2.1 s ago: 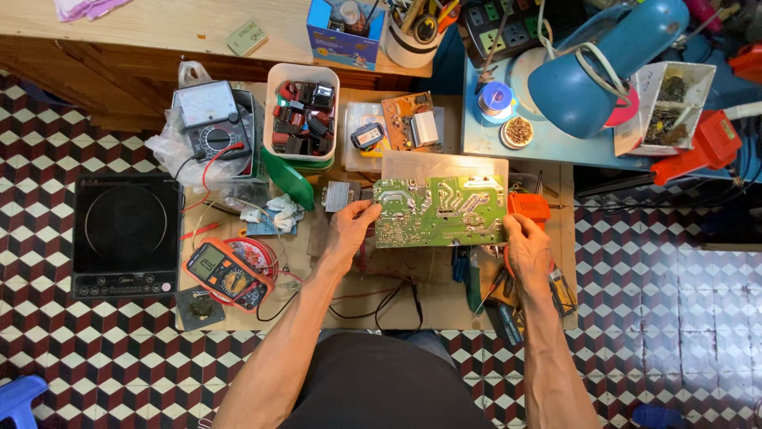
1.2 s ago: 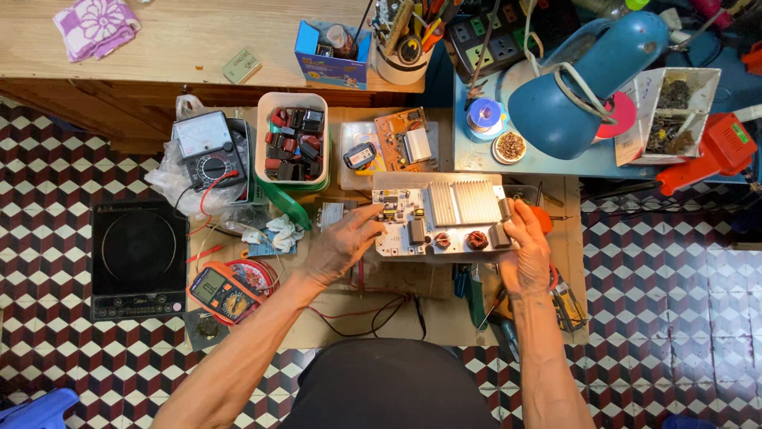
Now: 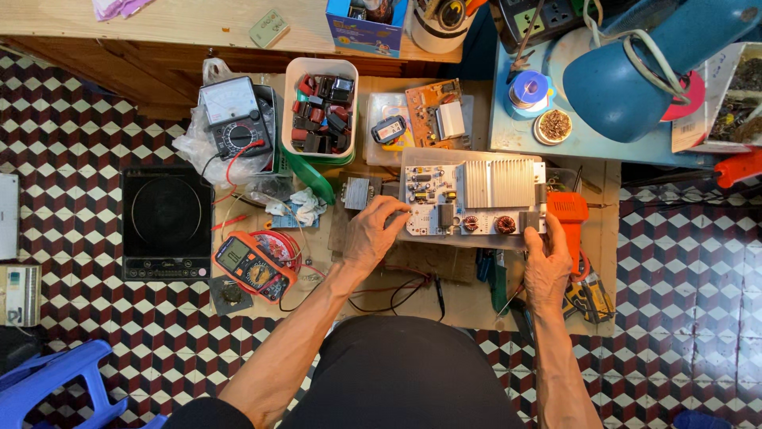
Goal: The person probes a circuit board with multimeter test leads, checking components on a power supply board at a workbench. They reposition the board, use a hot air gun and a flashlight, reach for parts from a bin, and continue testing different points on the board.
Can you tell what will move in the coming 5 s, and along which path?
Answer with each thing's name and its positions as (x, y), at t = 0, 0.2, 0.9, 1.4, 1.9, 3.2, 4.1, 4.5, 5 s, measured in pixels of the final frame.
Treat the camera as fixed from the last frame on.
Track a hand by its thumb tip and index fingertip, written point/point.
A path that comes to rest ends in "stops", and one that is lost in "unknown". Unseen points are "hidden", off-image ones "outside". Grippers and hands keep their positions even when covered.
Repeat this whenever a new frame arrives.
left hand: (407, 218)/(405, 210) (407, 218)/(405, 210) (415, 218)/(411, 210) (418, 215)/(413, 212) (425, 216)/(420, 214) (395, 231)/(392, 225) outside outside outside
right hand: (529, 230)/(543, 214) (529, 241)/(546, 226) (448, 261)/(458, 234) (448, 265)/(461, 232) (455, 271)/(471, 237) (413, 292)/(442, 252) outside outside outside

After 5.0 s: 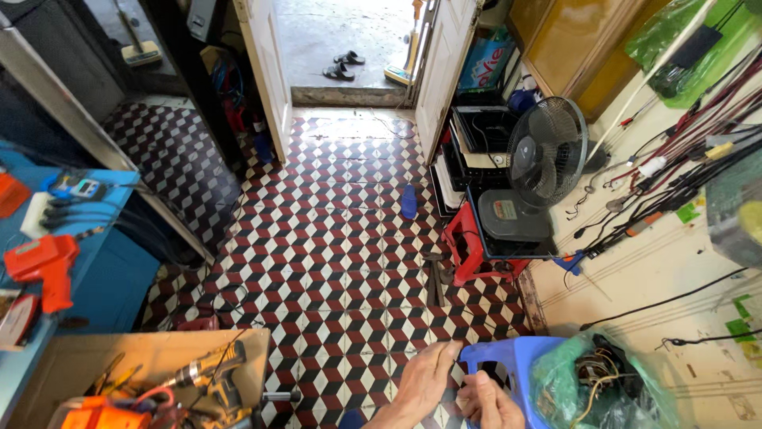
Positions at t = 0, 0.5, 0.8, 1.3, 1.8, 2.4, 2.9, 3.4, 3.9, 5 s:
black cable with alligator clips: hidden hidden hidden (687, 107) (687, 107) (687, 107) (712, 95) (703, 84) (701, 66) (701, 66)
left hand: (450, 348)/(457, 346) (504, 278)/(507, 278) (574, 218)/(572, 238) (672, 191)/(672, 193) (692, 155)/(690, 134) (672, 106)/(662, 100) (683, 97)/(686, 103) (668, 92)/(669, 99) (670, 85)/(671, 96) (618, 96)/(614, 94)
right hand: (481, 377)/(467, 381) (526, 313)/(509, 312) (584, 260)/(559, 265) (680, 264)/(660, 264) (659, 264)/(652, 267) (626, 242)/(618, 246) (606, 235)/(600, 241) (591, 223)/(581, 230) (581, 223)/(569, 229) (578, 238)/(572, 245)

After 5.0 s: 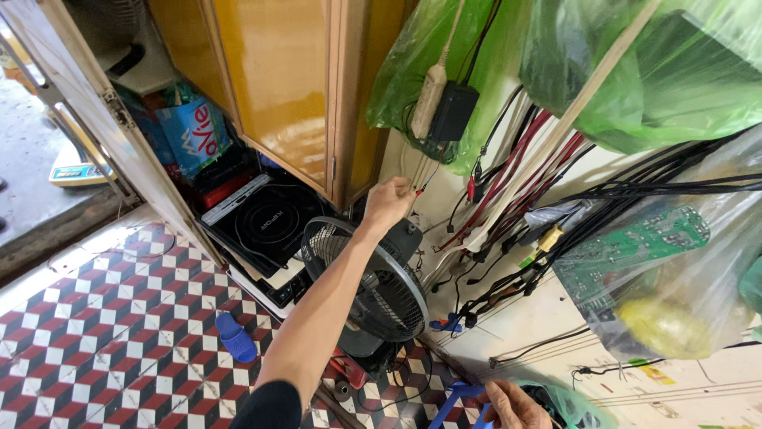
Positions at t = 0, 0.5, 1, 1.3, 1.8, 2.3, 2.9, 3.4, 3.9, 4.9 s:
black cable with alligator clips: (491, 133) (491, 133) (491, 133) (491, 133) (491, 133) (497, 139) (506, 131) (491, 136) (484, 121) outside
thin wire with small red clip: (418, 191) (408, 208) (397, 185) (409, 202) stops
left hand: (418, 189)/(407, 178) (413, 185)/(410, 188) (395, 193)/(390, 190) (424, 213)/(421, 214) (490, 205)/(480, 166) (468, 184)/(480, 185) (509, 190)/(493, 166) (490, 172)/(481, 161) (473, 160)/(471, 144) outside
right hand: (494, 386)/(489, 386) (492, 420)/(487, 421) outside outside (363, 306)/(416, 283) (438, 310)/(509, 320) (439, 332)/(514, 356) (434, 347)/(510, 375) (431, 350)/(504, 369) unknown

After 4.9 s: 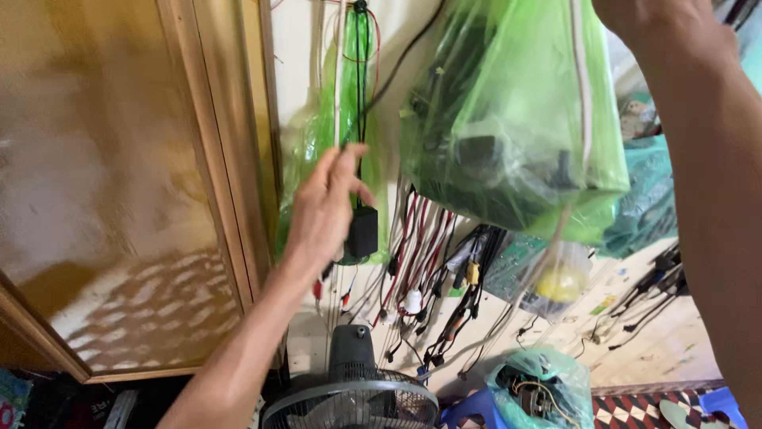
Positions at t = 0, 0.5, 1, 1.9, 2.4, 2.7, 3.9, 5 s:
black cable with alligator clips: (391, 77) (399, 102) (566, 237) outside outside outside outside hidden
left hand: (346, 153)/(364, 144) (382, 185)/(368, 157) (563, 211)/(587, 172) outside outside outside outside unknown

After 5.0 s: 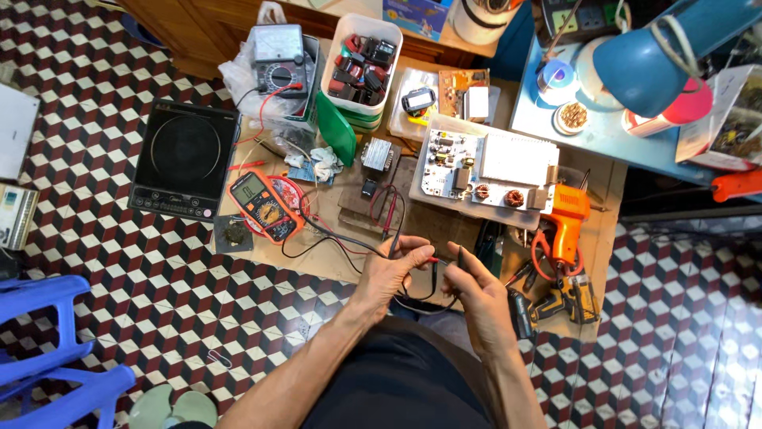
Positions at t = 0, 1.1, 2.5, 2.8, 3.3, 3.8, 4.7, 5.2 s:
black cable with alligator clips: (357, 242) (362, 204) (366, 190) (364, 188) (365, 184) (365, 182) (372, 177) (385, 174)
left hand: (428, 250)/(427, 246) (430, 211)/(422, 205) (421, 204)/(413, 193) (421, 202)/(412, 192) (420, 199)/(412, 189) (418, 199)/(410, 189) (417, 187)/(412, 192) (424, 190)/(413, 193)
right hand: (454, 268)/(449, 246) (457, 225)/(462, 227) (450, 220)/(451, 233) (450, 219)/(455, 236) (449, 215)/(453, 227) (447, 213)/(457, 230) (450, 206)/(456, 213) (447, 213)/(451, 221)

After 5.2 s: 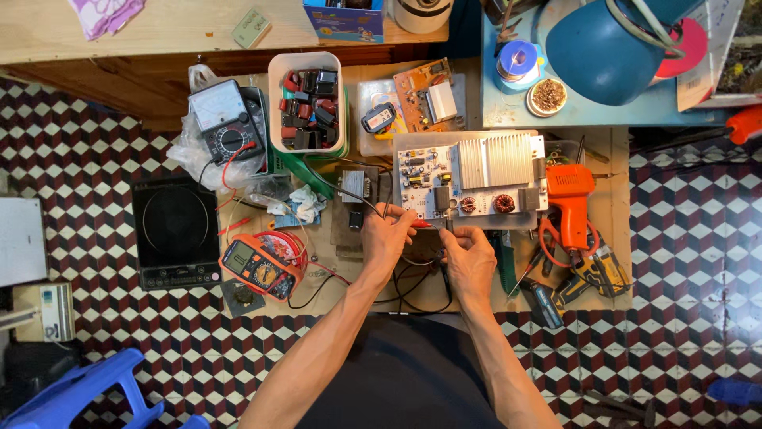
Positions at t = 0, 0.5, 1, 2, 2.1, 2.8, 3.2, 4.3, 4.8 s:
black cable with alligator clips: (369, 205) (368, 200) (371, 201) (360, 219) (360, 217) (358, 179) (359, 175) (369, 196) (366, 192)
left hand: (414, 211)/(404, 215) (417, 216)/(408, 220) (417, 216)/(409, 221) (404, 224)/(404, 224) (401, 220)/(402, 222) (405, 170)/(398, 162) (406, 171)/(399, 158) (407, 203)/(405, 191) (405, 199)/(402, 185)
right hand: (444, 230)/(451, 234) (450, 235)/(454, 245) (450, 233)/(453, 240) (415, 244)/(420, 223) (406, 236)/(408, 219) (419, 212)/(431, 209) (422, 211)/(430, 212) (426, 203)/(431, 202) (433, 207)/(422, 190)

